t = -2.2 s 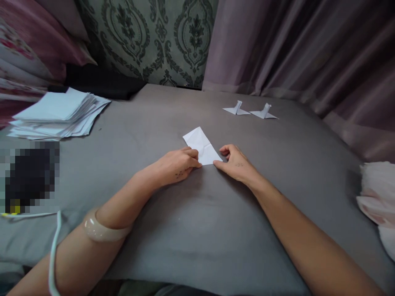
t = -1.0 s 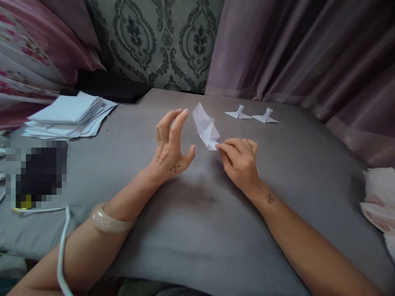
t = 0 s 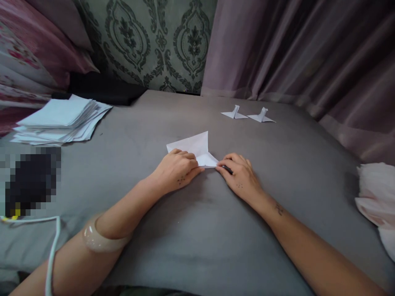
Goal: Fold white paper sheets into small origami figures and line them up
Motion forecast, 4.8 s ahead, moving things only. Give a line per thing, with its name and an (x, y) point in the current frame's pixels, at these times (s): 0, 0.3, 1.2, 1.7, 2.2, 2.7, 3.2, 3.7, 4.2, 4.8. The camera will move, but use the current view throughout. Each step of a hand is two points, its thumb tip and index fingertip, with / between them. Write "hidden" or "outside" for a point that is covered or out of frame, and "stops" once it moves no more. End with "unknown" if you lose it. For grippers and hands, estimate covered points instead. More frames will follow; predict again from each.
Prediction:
left hand: (203, 169)/(195, 173) (201, 162)/(196, 163) (203, 162)/(199, 156) (203, 168)/(204, 164) (204, 163)/(202, 169) (203, 162)/(201, 166) (203, 161)/(201, 165) (204, 161)/(201, 165) (204, 161)/(201, 165) (187, 160)/(190, 164)
right hand: (219, 167)/(217, 168) (222, 165)/(220, 168) (227, 168)/(223, 168) (227, 170)/(220, 168) (223, 167)/(219, 168) (222, 166)/(220, 168) (222, 165)/(220, 168) (223, 166)/(225, 167) (221, 167)/(211, 167) (218, 175)/(206, 169)

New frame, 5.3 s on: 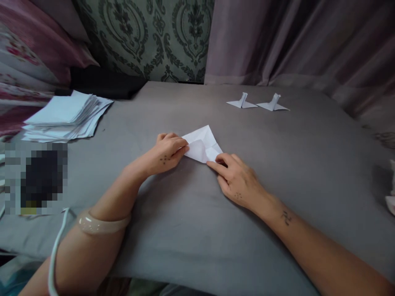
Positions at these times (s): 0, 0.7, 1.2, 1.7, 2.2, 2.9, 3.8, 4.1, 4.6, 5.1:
partly folded white paper sheet: (201, 146) (200, 145) (206, 144) (208, 143) (209, 144) (208, 144) (209, 145) (209, 145) stops
left hand: (188, 148)/(184, 156) (184, 155)/(188, 155) (200, 149)/(201, 140) (203, 157)/(205, 159) (198, 162)/(207, 163) (200, 163)/(207, 165) (208, 171)/(216, 164) (211, 173)/(218, 163) (212, 172)/(220, 163) (209, 171)/(214, 164)
right hand: (222, 173)/(206, 165) (222, 174)/(204, 164) (221, 174)/(204, 164) (222, 176)/(205, 163) (223, 175)/(207, 163) (223, 174)/(207, 163) (228, 155)/(228, 165) (227, 157)/(228, 165) (230, 160)/(232, 166) (221, 161)/(216, 160)

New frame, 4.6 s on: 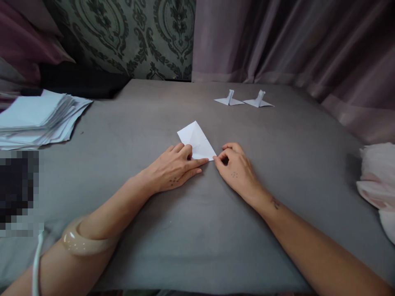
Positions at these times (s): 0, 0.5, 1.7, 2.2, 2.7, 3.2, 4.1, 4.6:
partly folded white paper sheet: (196, 142) (194, 141) (196, 144) (193, 142) (189, 134) (189, 141) stops
left hand: (200, 171)/(208, 161) (197, 170)/(203, 162) (184, 165)/(194, 165) (182, 159)/(189, 157) (178, 152)/(186, 153) (191, 162)/(189, 166) (191, 149)/(187, 142) (194, 160)/(196, 152)
right hand: (218, 157)/(221, 163) (209, 159)/(205, 158) (218, 161)/(216, 154) (208, 153)/(209, 153) (221, 152)/(209, 152) (215, 160)/(212, 163) (216, 157)/(216, 160) (220, 162)/(216, 161)

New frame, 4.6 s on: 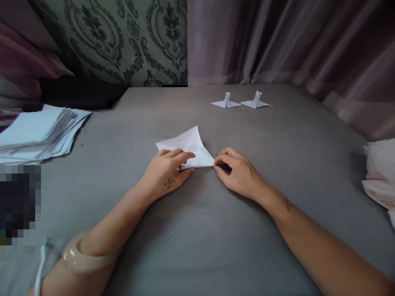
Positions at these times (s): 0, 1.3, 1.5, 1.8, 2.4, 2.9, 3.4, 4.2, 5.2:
left hand: (192, 167)/(194, 159) (197, 159)/(192, 162) (197, 159)/(193, 162) (197, 160)/(193, 162) (197, 160)/(193, 161) (196, 160)/(193, 162) (190, 160)/(192, 155) (177, 167)/(183, 153) (188, 158)/(182, 147)
right hand: (219, 168)/(215, 167) (215, 163)/(213, 165) (217, 163)/(216, 165) (220, 163)/(219, 166) (217, 157)/(214, 154) (209, 161)/(205, 159) (196, 163)/(203, 159) (204, 165)/(199, 165) (209, 175)/(191, 168)

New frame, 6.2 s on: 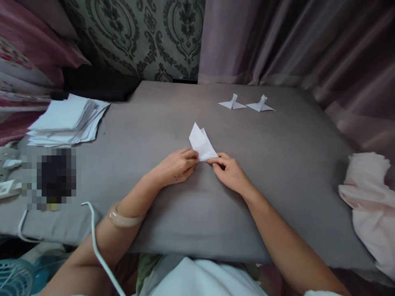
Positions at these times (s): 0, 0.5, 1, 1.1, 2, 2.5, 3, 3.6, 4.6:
left hand: (193, 165)/(201, 165) (194, 166)/(201, 165) (195, 165)/(204, 161) (195, 166)/(205, 161) (195, 168)/(208, 161) (187, 166)/(198, 163) (194, 161)/(194, 162) (193, 159)/(193, 160) (191, 162)/(195, 164)
right hand: (214, 165)/(205, 163) (218, 156)/(220, 156) (217, 159)/(218, 153) (218, 159)/(218, 153) (216, 161)/(207, 156) (204, 169)/(199, 160) (212, 169)/(204, 165) (219, 168)/(210, 166) (220, 160)/(209, 158)

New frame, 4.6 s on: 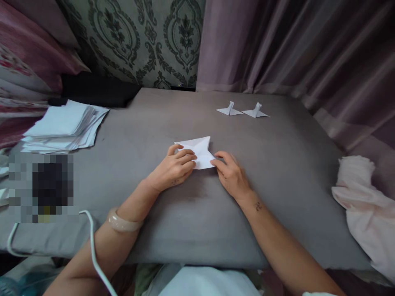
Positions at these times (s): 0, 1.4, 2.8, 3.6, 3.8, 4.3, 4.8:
left hand: (191, 167)/(195, 169) (201, 166)/(196, 169) (202, 162)/(198, 167) stops
right hand: (219, 165)/(209, 163) (216, 167)/(214, 168) (220, 166)/(218, 168) (219, 167)/(219, 168) (218, 166)/(218, 168) (216, 167)/(220, 168) (228, 165)/(222, 161)

